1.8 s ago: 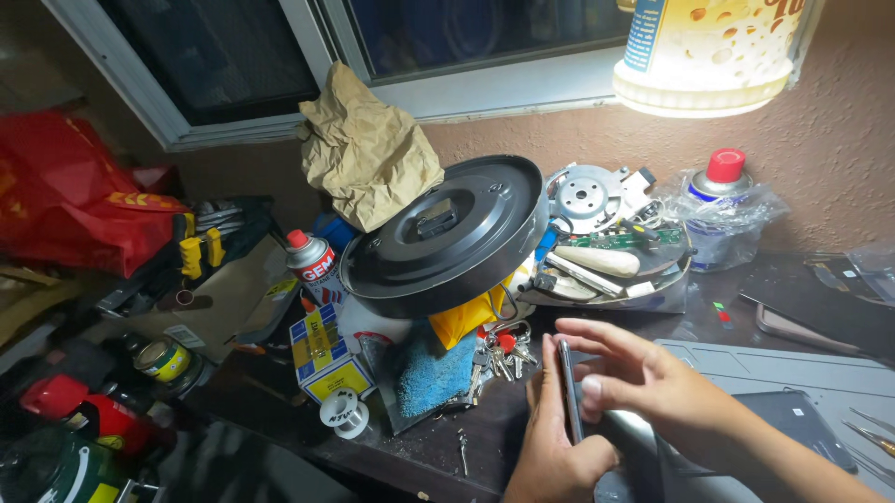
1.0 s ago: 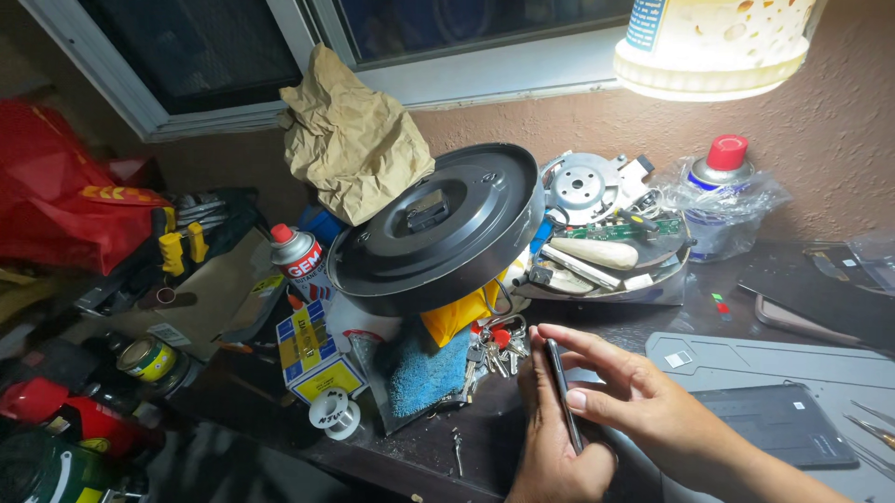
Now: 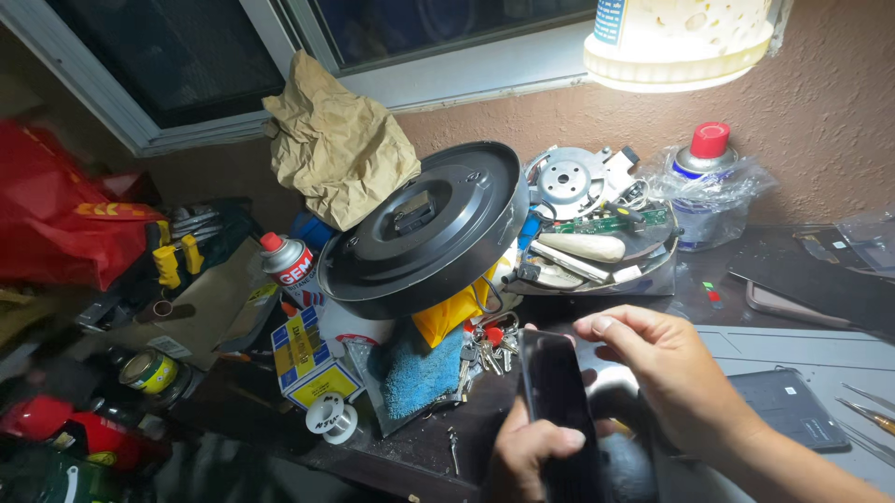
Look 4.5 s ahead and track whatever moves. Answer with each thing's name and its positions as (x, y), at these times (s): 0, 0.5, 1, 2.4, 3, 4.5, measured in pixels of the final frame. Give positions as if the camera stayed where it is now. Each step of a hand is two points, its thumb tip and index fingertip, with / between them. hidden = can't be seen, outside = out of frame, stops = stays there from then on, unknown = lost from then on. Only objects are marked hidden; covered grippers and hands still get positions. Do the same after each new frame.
black smartphone: (561, 412) (531, 396) (530, 398) (541, 398) (543, 398) (537, 402)
left hand: (568, 436)/(576, 359) (524, 385)/(515, 331) (531, 384)/(509, 329) (543, 388)/(496, 331) (545, 387)/(496, 332) (536, 391)/(494, 336)
right hand: (595, 323)/(576, 334) (560, 378)/(543, 362) (557, 388)/(544, 371) (554, 350)/(582, 391) (556, 348)/(585, 390) (550, 362)/(570, 393)

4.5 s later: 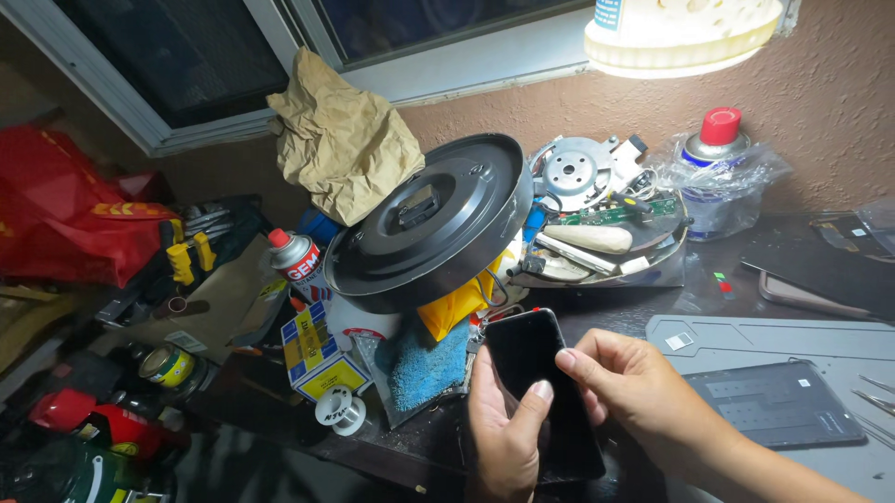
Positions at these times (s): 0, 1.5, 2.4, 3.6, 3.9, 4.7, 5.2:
black smartphone: (545, 395) (544, 390) (558, 402) (560, 396) (554, 394) (563, 410) (542, 399)
left hand: (544, 384)/(502, 329) (548, 373)/(528, 332) (572, 389)/(540, 342) (574, 388)/(544, 343) (571, 384)/(534, 334) (587, 401)/(560, 326) (551, 382)/(554, 348)
right hand: (559, 355)/(579, 386) (575, 335)/(587, 366) (562, 341)/(564, 366) (569, 342)/(577, 370) (566, 341)/(561, 366) (593, 302)/(576, 363) (569, 329)/(569, 332)

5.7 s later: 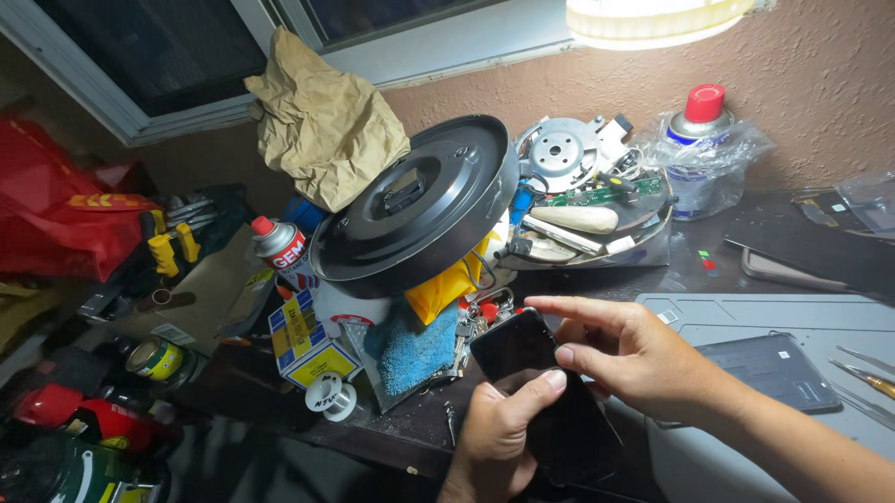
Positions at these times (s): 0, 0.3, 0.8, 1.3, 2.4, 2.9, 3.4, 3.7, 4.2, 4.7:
black smartphone: (547, 398) (552, 396) (567, 400) (543, 399) (573, 409) (546, 402) (542, 397) (547, 397) (559, 400) (549, 393)
left hand: (565, 377)/(583, 378) (571, 374)/(576, 348) (584, 377)/(602, 364) (555, 373)/(573, 373) (593, 392)/(609, 368) (559, 378)/(580, 384) (555, 372)/(574, 375) (562, 370)/(576, 352) (581, 374)/(579, 348) (570, 369)/(568, 334)
right hand: (557, 355)/(524, 304) (555, 336)/(539, 332) (564, 304)/(571, 335) (568, 296)/(592, 346) (588, 276)/(570, 312) (588, 280)/(619, 325) (584, 297)/(589, 333) (553, 330)/(554, 317) (558, 319)/(566, 344) (557, 327)/(542, 334)

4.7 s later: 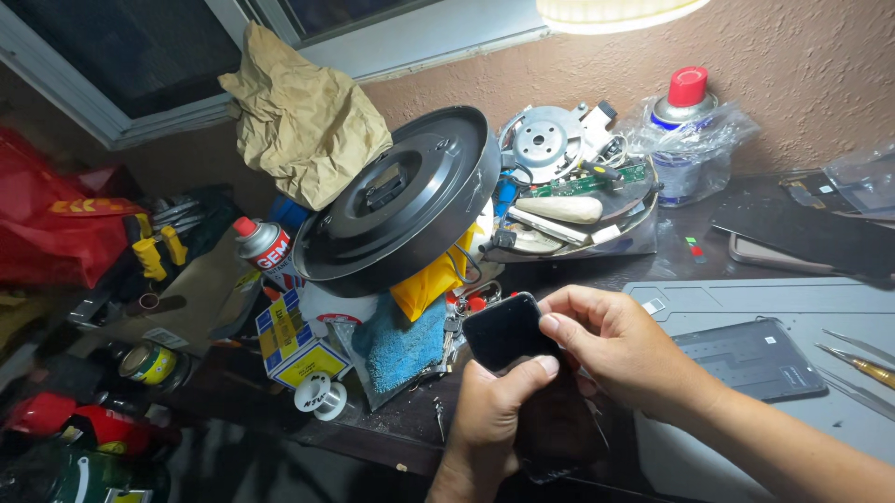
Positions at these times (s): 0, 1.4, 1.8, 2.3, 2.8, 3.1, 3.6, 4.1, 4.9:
black smartphone: (536, 387) (531, 399) (537, 399) (544, 408) (528, 410) (531, 407) (529, 416) stops
left hand: (555, 363)/(553, 326) (507, 357)/(558, 351) (563, 367)/(570, 356) (583, 378)/(591, 383) (566, 379)/(567, 353) (573, 375)/(572, 371) (566, 384)/(572, 384) (567, 405)/(577, 391) (561, 388)/(561, 381)
right hand: (542, 320)/(528, 327) (552, 304)/(529, 296) (544, 325)/(526, 312) (544, 308)/(561, 336) (563, 281)/(609, 324) (542, 312)/(566, 337) (547, 321)/(563, 345) (547, 333)/(565, 359) (576, 298)/(587, 330)

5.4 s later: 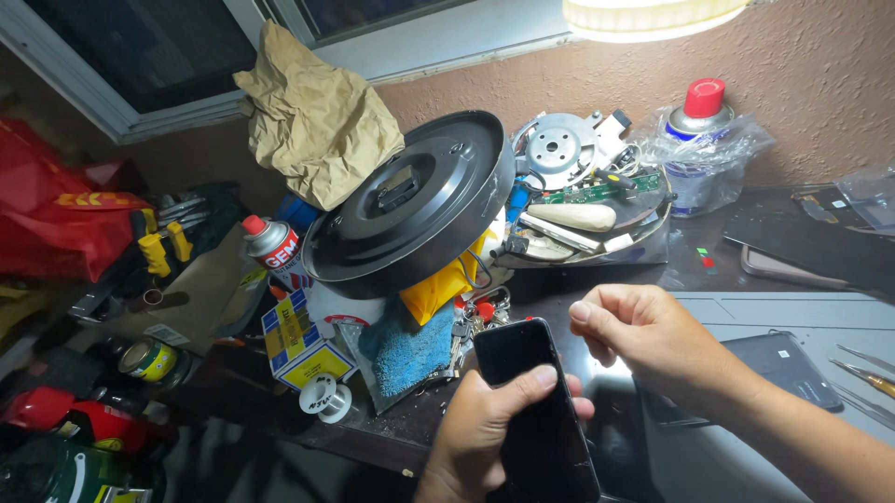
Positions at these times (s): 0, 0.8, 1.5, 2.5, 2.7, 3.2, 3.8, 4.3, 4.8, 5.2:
black smartphone: (537, 415) (529, 402) (514, 378) (531, 371) (551, 386) (516, 368) (560, 391) (530, 399) (527, 395) (541, 399)
left hand: (554, 369)/(560, 368) (529, 352)/(537, 356) (506, 334)/(501, 325) (521, 320)/(507, 301) (548, 334)/(544, 314) (501, 314)/(490, 301) (561, 338)/(557, 315) (519, 344)/(496, 314) (511, 344)/(520, 345) (546, 349)/(560, 353)
right hand: (573, 306)/(579, 341) (564, 315)/(614, 350) (543, 361)/(545, 373) (548, 332)/(563, 362) (553, 317)/(610, 358) (550, 362)/(535, 350) (571, 288)/(583, 347) (562, 313)/(612, 359) (536, 352)/(564, 377) (546, 328)/(578, 373)

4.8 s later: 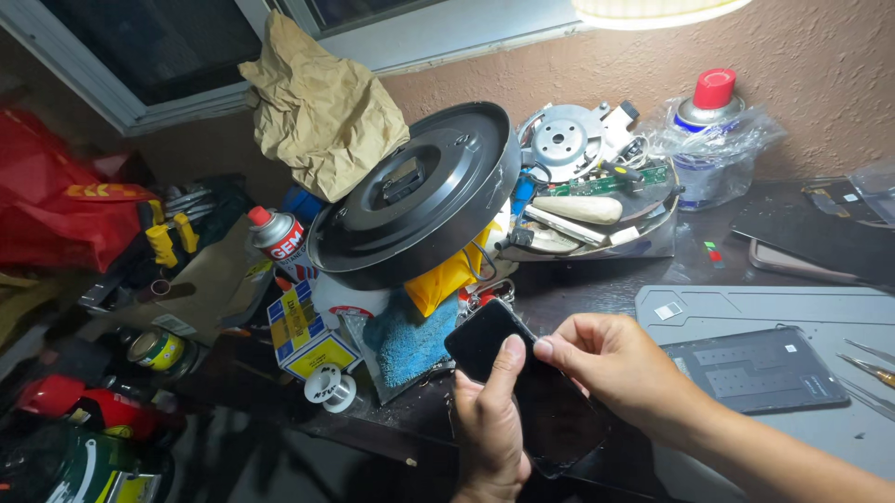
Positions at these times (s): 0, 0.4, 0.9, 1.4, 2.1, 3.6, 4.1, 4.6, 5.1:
black smartphone: (527, 386) (540, 390) (539, 373) (528, 371) (543, 376) (523, 380) (515, 382) (525, 387) (529, 386)
left hand: (512, 335)/(521, 337) (546, 340)/(560, 345) (538, 322)/(542, 312) (530, 324)/(524, 308) (553, 328)/(546, 301) (518, 330)/(522, 332) (506, 334)/(526, 345) (531, 347)/(528, 316) (535, 347)/(526, 328)
right hand: (536, 344)/(564, 369) (547, 320)/(578, 365) (554, 314)/(599, 351) (550, 341)/(565, 354) (554, 306)/(592, 349) (571, 309)/(596, 352) (562, 321)/(552, 332) (546, 340)/(539, 344) (546, 352)/(546, 348)

